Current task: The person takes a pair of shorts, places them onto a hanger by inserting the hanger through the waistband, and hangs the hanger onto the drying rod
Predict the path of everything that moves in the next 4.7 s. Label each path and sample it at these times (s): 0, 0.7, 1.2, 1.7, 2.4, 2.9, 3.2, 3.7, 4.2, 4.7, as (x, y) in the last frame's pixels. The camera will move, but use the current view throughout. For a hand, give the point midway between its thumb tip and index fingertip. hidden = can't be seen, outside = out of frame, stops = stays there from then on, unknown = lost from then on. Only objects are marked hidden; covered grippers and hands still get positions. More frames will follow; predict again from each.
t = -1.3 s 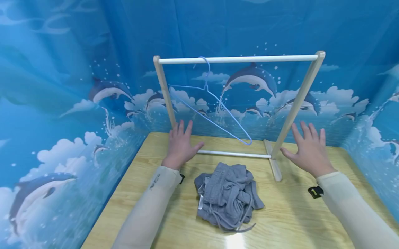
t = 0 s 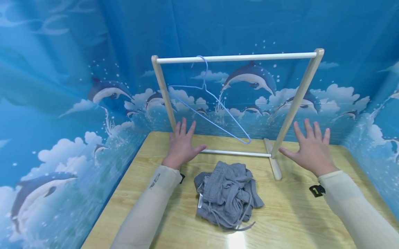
right hand: (287, 135) (287, 136) (284, 139) (236, 186) (237, 194) (237, 193) (238, 194) (231, 200) (244, 181) (239, 191)

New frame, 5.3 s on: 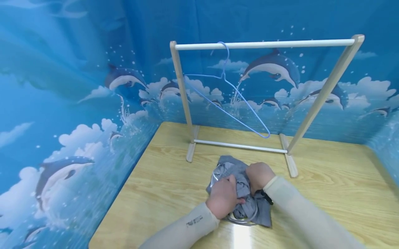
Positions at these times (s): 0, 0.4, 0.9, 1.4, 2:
left hand: (238, 194) (234, 188) (234, 184) (220, 171) (220, 164)
right hand: (253, 188) (252, 199) (255, 200) (257, 187) (272, 174)

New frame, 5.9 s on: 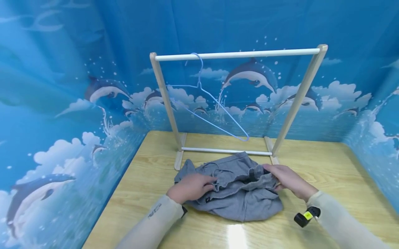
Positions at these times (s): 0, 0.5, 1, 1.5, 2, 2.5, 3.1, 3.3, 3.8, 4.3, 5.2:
light blue wire hanger: (204, 105) (204, 105) (204, 105) (204, 105) (204, 105) (204, 107) (204, 100) (204, 99) (203, 145) (208, 172) (209, 170)
left hand: (213, 182) (206, 180) (211, 168) (194, 163) (219, 146) (247, 138) (226, 147) (204, 155) (124, 179) (129, 185) (155, 166)
right hand: (264, 168) (258, 165) (257, 159) (258, 164) (259, 157) (258, 165) (259, 168) (259, 167) (259, 168) (258, 166) (259, 177)

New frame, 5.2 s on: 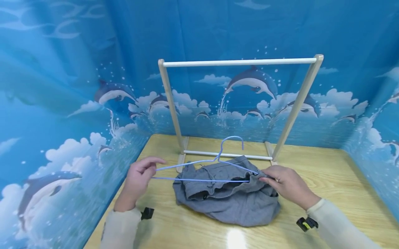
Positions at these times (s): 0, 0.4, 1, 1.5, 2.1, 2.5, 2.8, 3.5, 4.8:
light blue wire hanger: (212, 170) (216, 170) (231, 173) (240, 176) (253, 157) (254, 164) (253, 167) (251, 172) (238, 186)
left hand: (160, 165) (172, 174) (186, 177) (198, 179) (198, 167) (198, 176) (194, 170) (189, 164) (195, 194)
right hand: (260, 179) (258, 177) (254, 177) (248, 179) (260, 161) (263, 165) (265, 170) (267, 174) (249, 188)

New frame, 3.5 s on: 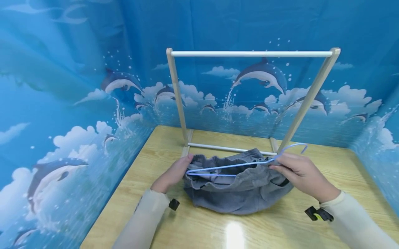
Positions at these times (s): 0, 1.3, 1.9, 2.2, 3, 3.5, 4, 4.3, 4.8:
gray drawstring shorts: (237, 184) (239, 190) (241, 192) (241, 190) (236, 184) (238, 188) (236, 173) (236, 174) (224, 172)
light blue wire hanger: (257, 167) (242, 181) (240, 179) (241, 171) (238, 160) (239, 163) (237, 147) (242, 147) (227, 150)
left hand: (194, 157) (199, 188) (203, 184) (209, 174) (231, 162) (238, 172) (236, 151) (231, 145) (229, 161)
right hand: (273, 171) (253, 184) (248, 178) (248, 171) (239, 165) (239, 164) (254, 163) (255, 161) (231, 175)

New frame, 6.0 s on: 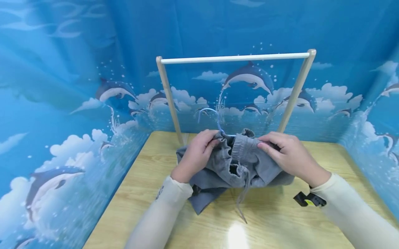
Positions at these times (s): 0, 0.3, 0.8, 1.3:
gray drawstring shorts: (234, 165) (234, 167) (238, 140) hidden
light blue wire hanger: (226, 143) (227, 143) (238, 110) hidden
left hand: (220, 138) (220, 137) (205, 130) unknown
right hand: (256, 144) (255, 146) (266, 114) unknown

